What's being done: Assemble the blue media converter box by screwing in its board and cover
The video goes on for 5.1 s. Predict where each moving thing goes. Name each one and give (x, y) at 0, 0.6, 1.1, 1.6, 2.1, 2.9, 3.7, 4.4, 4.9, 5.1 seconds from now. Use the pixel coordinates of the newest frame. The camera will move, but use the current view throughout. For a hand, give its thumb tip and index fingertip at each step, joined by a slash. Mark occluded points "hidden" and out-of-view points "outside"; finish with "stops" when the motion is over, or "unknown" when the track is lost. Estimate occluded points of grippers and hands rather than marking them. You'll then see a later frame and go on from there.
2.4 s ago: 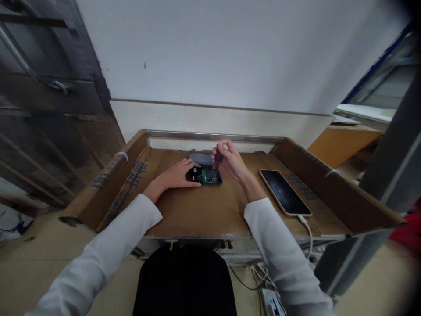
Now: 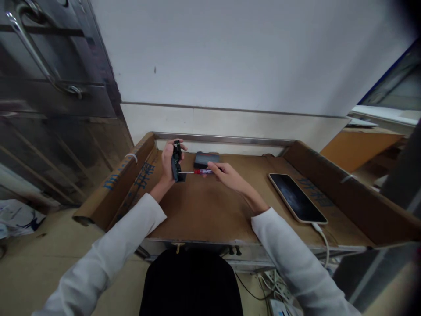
red and purple screwdriver: (200, 172) (199, 172) (205, 170) (224, 163) (228, 165) (232, 166) (230, 165) stops
green circuit board: (178, 162) (179, 162) (181, 163) (208, 164) (216, 181) (217, 191) stops
blue converter box base: (176, 169) (178, 170) (181, 171) (206, 172) (215, 184) (217, 189) stops
left hand: (171, 144)/(182, 143) (176, 146)/(183, 144) (181, 148)/(184, 144) (215, 176)/(204, 156) (214, 189)/(215, 179) (207, 189)/(218, 177) (216, 208)/(222, 177) stops
right hand: (207, 163)/(204, 175) (207, 168)/(205, 172) (207, 170)/(208, 167) (224, 151)/(232, 148) (225, 151)/(230, 149) (227, 151)/(238, 151) (233, 149)/(229, 153) (230, 149)/(228, 152) (230, 145)/(232, 151) (233, 145)/(228, 153)

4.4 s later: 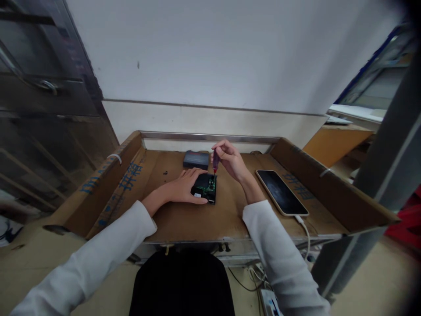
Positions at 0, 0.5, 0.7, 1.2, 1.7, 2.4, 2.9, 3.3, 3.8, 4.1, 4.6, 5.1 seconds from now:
green circuit board: (205, 189) (205, 189) (205, 190) (205, 190) (205, 189) (203, 186) (206, 182) (204, 182) (204, 182) (201, 182) stops
left hand: (206, 203)/(210, 174) (206, 204)/(210, 174) (206, 203)/(209, 174) (207, 203)/(210, 174) (206, 203)/(210, 174) (202, 197)/(204, 169) (204, 193)/(203, 170) (203, 193)/(200, 171) (197, 191)/(201, 172) stops
right hand: (217, 147)/(216, 150) (217, 143)/(220, 149) (220, 143)/(215, 151) (215, 146)/(220, 149) (217, 143)/(221, 146) (217, 143)/(222, 147) (221, 145)/(216, 150) (217, 146)/(222, 148) (216, 145)/(214, 151) (210, 150)/(217, 151) (217, 145)/(215, 151) (211, 152)/(207, 155)

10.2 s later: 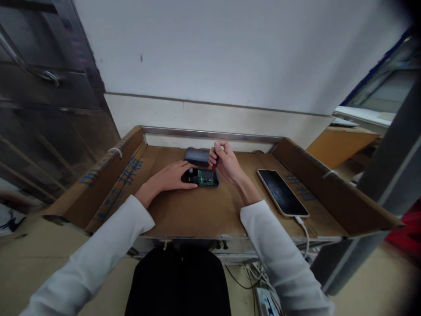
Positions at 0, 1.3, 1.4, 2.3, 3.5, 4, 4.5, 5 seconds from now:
right hand: (217, 141)/(217, 146) (224, 137)/(213, 150) (223, 140)/(212, 152) (216, 148)/(221, 149) (221, 144)/(223, 147) (225, 142)/(224, 146) (230, 139)/(223, 147) (226, 142)/(218, 148)

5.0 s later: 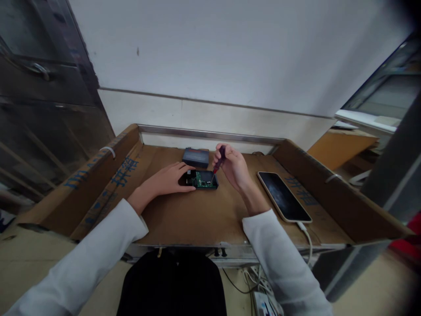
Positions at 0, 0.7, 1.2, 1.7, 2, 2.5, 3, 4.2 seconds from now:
right hand: (226, 143)/(218, 149) (220, 145)/(225, 148) (226, 140)/(223, 147) (225, 142)/(215, 152) (215, 148)/(220, 149) (232, 140)/(229, 148) (225, 143)/(222, 153) (234, 140)/(230, 153)

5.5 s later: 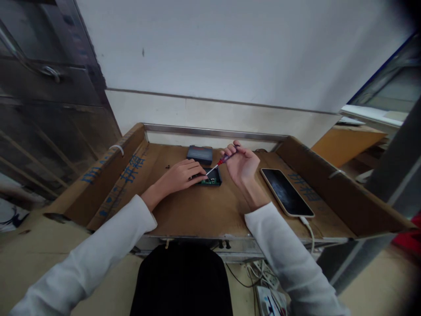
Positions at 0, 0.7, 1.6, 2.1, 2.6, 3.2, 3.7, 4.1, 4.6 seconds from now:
red and purple screwdriver: (222, 162) (234, 163) (238, 168) stops
green circuit board: (206, 179) (206, 179) (206, 179) (190, 172) (199, 173) (198, 172) (185, 162) (188, 149) (206, 154)
left hand: (206, 178)/(203, 178) (168, 170)/(162, 176) (186, 182)/(182, 164) (186, 176)/(185, 161) (191, 183)/(182, 151) (189, 181)/(192, 169) (171, 167)/(167, 154) (176, 150)/(169, 133) (202, 160)/(200, 132)
right hand: (237, 143)/(238, 145) (226, 163)/(227, 160) (222, 157)/(223, 157) (212, 161)/(215, 160) (221, 174)/(222, 173) (214, 170)/(212, 167) (217, 178)/(216, 172) (216, 170)/(217, 170) (206, 164)/(205, 172)

